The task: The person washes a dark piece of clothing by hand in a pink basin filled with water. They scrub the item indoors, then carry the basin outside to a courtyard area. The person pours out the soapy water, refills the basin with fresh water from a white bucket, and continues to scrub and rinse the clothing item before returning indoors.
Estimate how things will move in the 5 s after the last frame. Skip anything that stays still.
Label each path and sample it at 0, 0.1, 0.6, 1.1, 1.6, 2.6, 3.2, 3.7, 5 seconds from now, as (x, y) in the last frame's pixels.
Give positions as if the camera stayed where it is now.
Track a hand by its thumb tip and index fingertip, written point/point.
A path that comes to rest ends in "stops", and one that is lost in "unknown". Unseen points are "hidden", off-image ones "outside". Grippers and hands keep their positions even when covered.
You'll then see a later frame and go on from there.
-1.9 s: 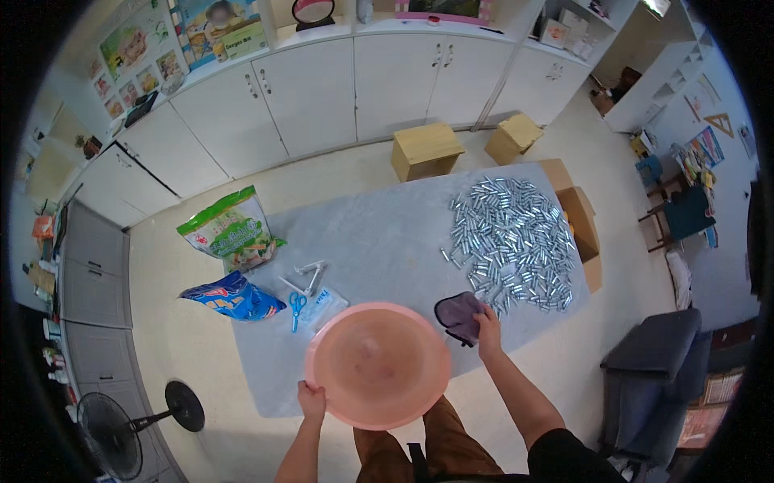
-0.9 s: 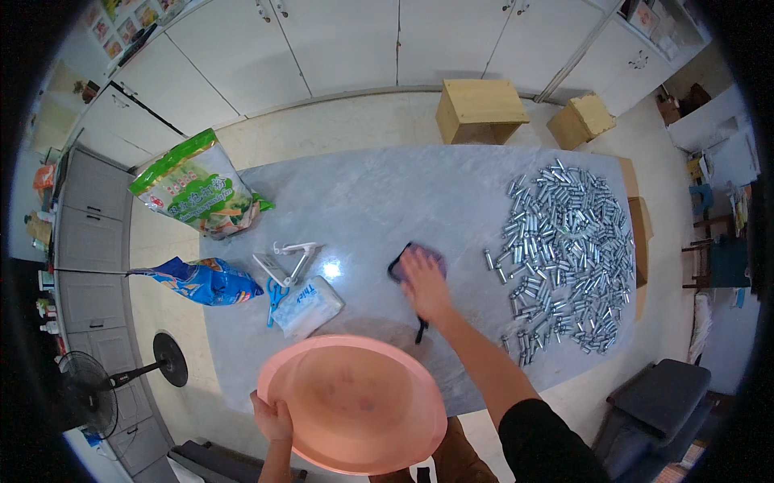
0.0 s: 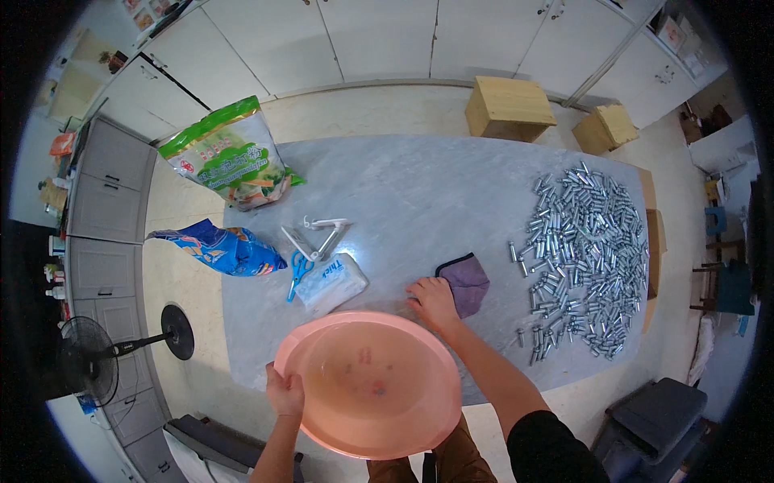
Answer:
purple and black cloth: (463, 284) (463, 284) (463, 284) (457, 244) (450, 311) (397, 260) (474, 386) (505, 388) (374, 353)
left hand: (292, 375)/(282, 363) (292, 376)/(282, 364) (293, 375)/(283, 364) (290, 382)/(279, 369) (293, 380)/(285, 368) (293, 375)/(284, 362) (292, 371)/(286, 361) (303, 375)/(294, 367) (363, 397)/(351, 374)
right hand: (413, 300)/(413, 291) (414, 301)/(416, 295) (430, 311)/(429, 304) (443, 265)/(446, 242) (442, 333)/(439, 313) (404, 286)/(387, 275) (465, 399)/(457, 392) (510, 388)/(516, 377) (393, 382)/(387, 357)

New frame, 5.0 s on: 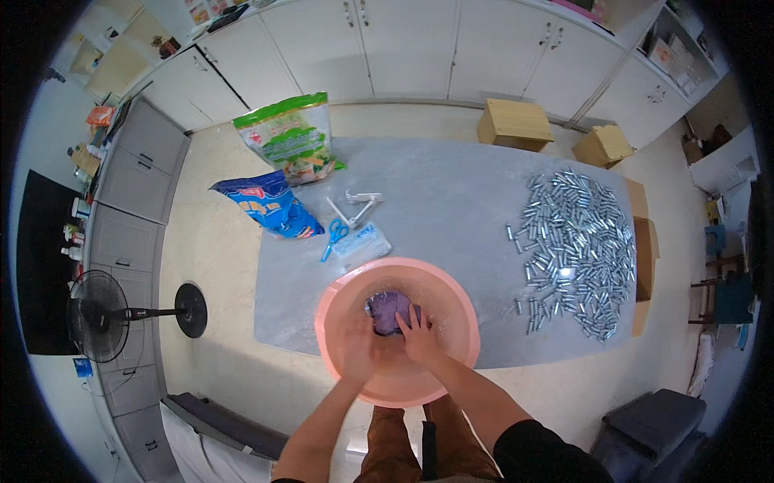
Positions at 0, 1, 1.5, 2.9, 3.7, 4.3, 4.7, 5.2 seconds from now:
purple and black cloth: (391, 312) (386, 327) (386, 333) (396, 343) (396, 324) (388, 319) (391, 336) (395, 330)
left hand: (379, 347)/(371, 323) (376, 324)/(355, 309) (378, 317)/(394, 317) (381, 318)/(388, 319) (370, 342)/(368, 325) (375, 311)/(390, 312) (383, 322)/(389, 323) (370, 329)/(368, 326)
right hand: (405, 340)/(402, 315) (419, 328)/(418, 312) (368, 341)/(373, 337) (402, 315)/(408, 317) (424, 328)/(431, 308) (380, 339)/(387, 334) (381, 326)/(387, 328) (412, 332)/(418, 316)

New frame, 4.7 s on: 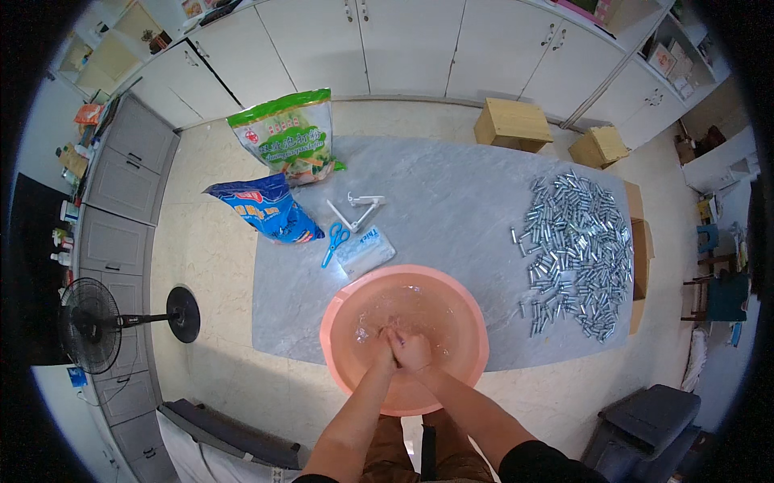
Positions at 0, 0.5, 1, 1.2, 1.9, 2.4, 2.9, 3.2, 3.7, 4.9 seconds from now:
purple and black cloth: (398, 342) (400, 334) (393, 346) (406, 352) (391, 330) (401, 352) (406, 359) (406, 366) (420, 387) (427, 407)
left hand: (388, 327)/(394, 327) (375, 334)/(371, 330) (381, 326)/(400, 331) (394, 328)/(400, 333) (383, 337)/(378, 335) (382, 332)/(400, 333) (397, 348)/(416, 357) (393, 349)/(406, 346) (430, 392)/(434, 380) (445, 404)/(436, 411)
right hand: (389, 334)/(395, 335) (417, 337)/(423, 320) (383, 346)/(387, 348) (410, 326)/(409, 326) (404, 336)/(409, 328) (408, 332)/(409, 322) (406, 335)/(401, 336) (407, 346)/(401, 338) (400, 363)/(388, 358) (407, 394)/(388, 356)

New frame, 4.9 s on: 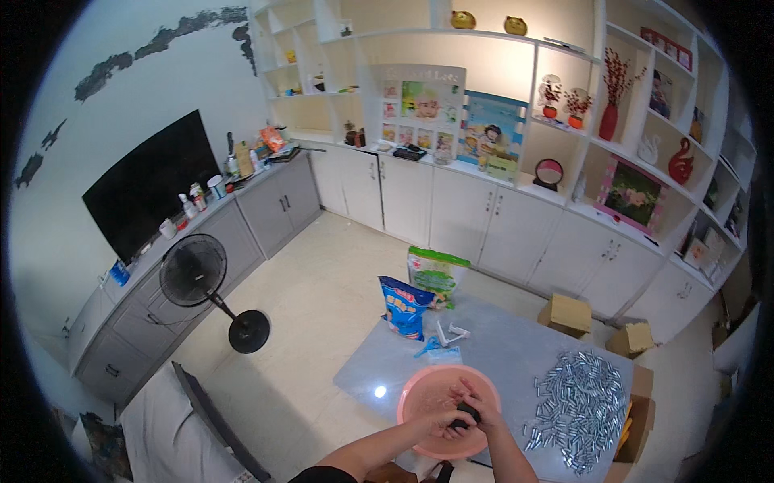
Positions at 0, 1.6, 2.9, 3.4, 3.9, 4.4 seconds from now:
pink plastic basin: (449, 411) (449, 411) (447, 412) (447, 423) outside outside
purple and black cloth: (466, 417) (459, 415) (467, 450) (468, 462) outside hidden
left hand: (473, 421)/(466, 427) (457, 416)/(457, 413) (410, 398)/(409, 374) (412, 391)/(414, 382) (476, 449)/(479, 437) outside
right hand: (466, 396)/(460, 382) (470, 404)/(463, 402) (472, 447)/(486, 445) (478, 456)/(483, 454) outside unknown

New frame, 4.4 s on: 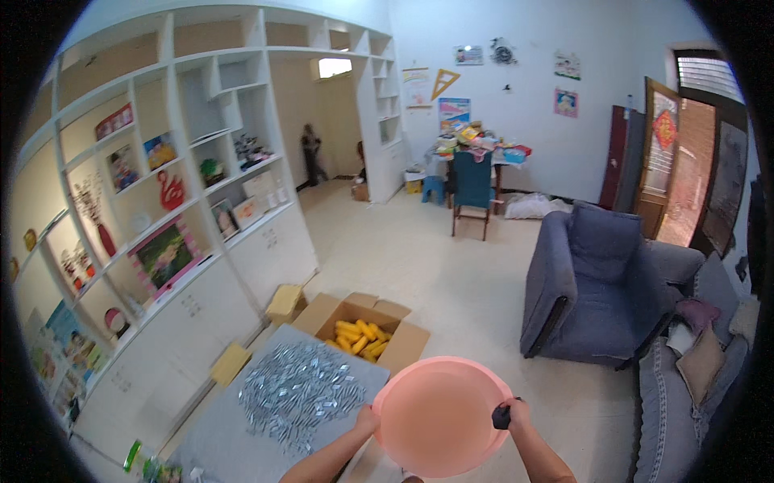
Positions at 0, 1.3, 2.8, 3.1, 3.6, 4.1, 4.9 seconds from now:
pink plastic basin: (443, 417) (502, 218) (574, 184) (594, 188) (628, 198) (657, 206) (676, 205)
purple and black cloth: (502, 415) (535, 228) (587, 193) (604, 196) (635, 206) (666, 214) (686, 212)
left hand: (384, 418)/(375, 412) (473, 211)/(474, 211) (563, 177)/(564, 178) (584, 181)/(585, 183) (622, 191)/(622, 193) (649, 198)/(648, 200) (666, 199)/(666, 200)
right hand: (505, 404)/(506, 404) (538, 222)/(538, 222) (591, 192)/(591, 192) (609, 196)/(608, 195) (639, 206)/(639, 206) (670, 213)/(671, 215) (689, 211)/(689, 211)

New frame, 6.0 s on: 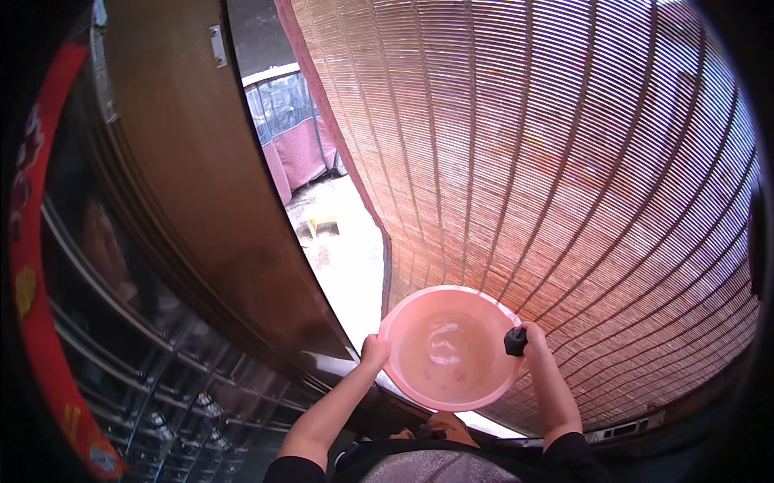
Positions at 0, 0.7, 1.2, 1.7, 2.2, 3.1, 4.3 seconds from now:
pink plastic basin: (451, 348) (419, 311) (392, 278) (374, 240) (402, 210) (441, 181) (440, 146)
purple and black cloth: (515, 342) (478, 302) (444, 264) (422, 234) (442, 216) (465, 190) (455, 154)
bamboo door curtain: (532, 205) (494, 194) (483, 174) (503, 209) (449, 254) hidden hidden
left hand: (388, 341)/(385, 340) (364, 303)/(361, 302) (343, 274)/(343, 273) (338, 233)/(334, 232) (371, 200)/(370, 199) (423, 171)/(423, 172) (426, 140)/(426, 140)
right hand: (518, 326)/(518, 328) (477, 292)/(476, 295) (442, 253)/(441, 255) (419, 227)/(417, 229) (443, 208)/(442, 209) (467, 183)/(473, 185) (456, 152)/(458, 153)

